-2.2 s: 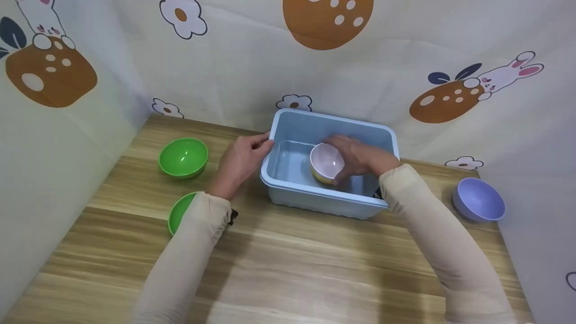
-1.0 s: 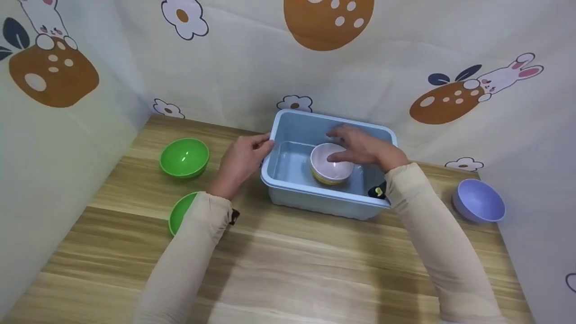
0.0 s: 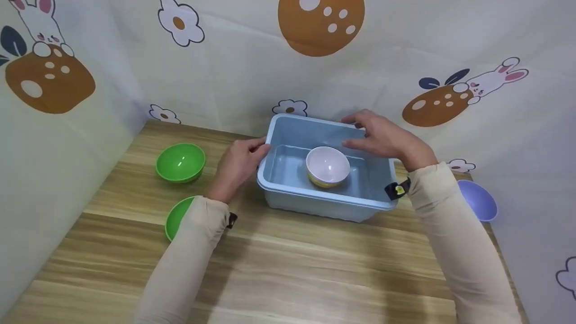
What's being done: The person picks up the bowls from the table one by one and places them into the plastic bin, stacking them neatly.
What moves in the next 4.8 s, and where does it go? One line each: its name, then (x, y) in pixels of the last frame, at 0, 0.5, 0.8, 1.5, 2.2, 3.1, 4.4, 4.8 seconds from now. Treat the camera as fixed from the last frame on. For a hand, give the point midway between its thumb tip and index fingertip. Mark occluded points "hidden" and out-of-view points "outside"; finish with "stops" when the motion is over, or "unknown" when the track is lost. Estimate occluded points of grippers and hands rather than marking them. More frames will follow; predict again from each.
right hand: (339, 137) (355, 136) (364, 139) (400, 141) (437, 141) (466, 161) (461, 195) (460, 197)

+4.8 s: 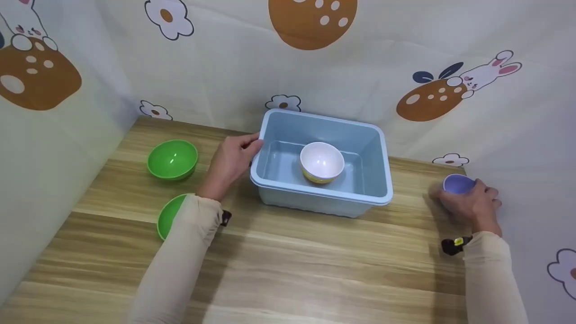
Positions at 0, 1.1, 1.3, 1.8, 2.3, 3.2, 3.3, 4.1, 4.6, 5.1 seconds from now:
purple bowl: (461, 192) (457, 188) (456, 187) (451, 181) (444, 174) (430, 152) (426, 149) (400, 125) (378, 117) (354, 118)
right hand: (453, 191) (448, 187) (447, 185) (441, 178) (438, 170) (435, 142) (432, 138) (400, 114) (379, 111) (355, 114)

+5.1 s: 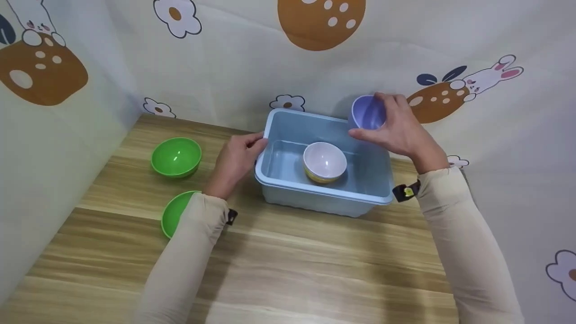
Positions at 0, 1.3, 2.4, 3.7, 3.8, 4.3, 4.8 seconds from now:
purple bowl: (371, 117) (331, 134) (322, 151) (323, 158) stops
right hand: (360, 115) (319, 138) (311, 152) (315, 163) stops

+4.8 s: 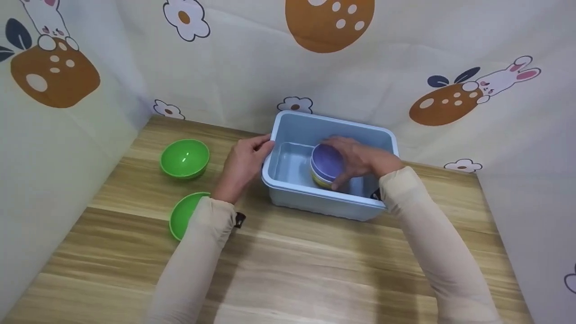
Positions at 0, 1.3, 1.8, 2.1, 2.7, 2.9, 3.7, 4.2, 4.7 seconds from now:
green bowl: (185, 215) (185, 215) (185, 215) (185, 215) (185, 215) (185, 215) (185, 215) (216, 219) (216, 217)
left hand: (270, 142) (259, 138) (242, 143) (231, 151) (217, 165) (212, 172) (205, 194) (213, 202) (210, 211)
right hand: (323, 167) (361, 136) (391, 146) (389, 157) (382, 158) (383, 159) (387, 160) stops

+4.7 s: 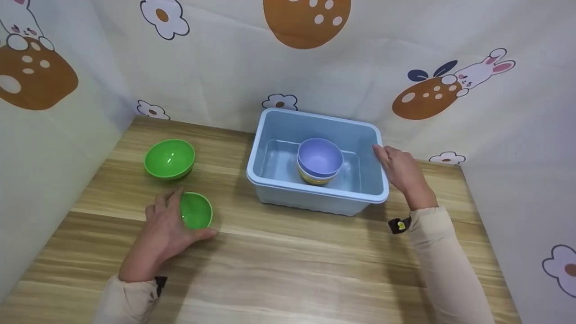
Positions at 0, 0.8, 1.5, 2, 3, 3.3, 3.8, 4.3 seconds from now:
green bowl: (189, 213) (190, 212) (186, 194) (185, 177) (205, 146) (213, 136) (237, 124) (257, 120)
left hand: (196, 211) (196, 206) (194, 188) (194, 172) (213, 145) (221, 135) (245, 127) (267, 123)

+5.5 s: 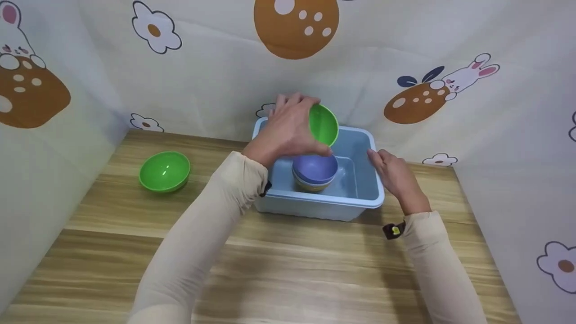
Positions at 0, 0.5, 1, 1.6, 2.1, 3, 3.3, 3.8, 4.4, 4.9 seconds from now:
green bowl: (317, 127) (324, 130) (327, 141) (328, 140) (330, 149) (326, 155) (324, 158) (321, 160) stops
left hand: (324, 129) (331, 135) (333, 146) (335, 145) (334, 153) (331, 159) (329, 162) (327, 164) stops

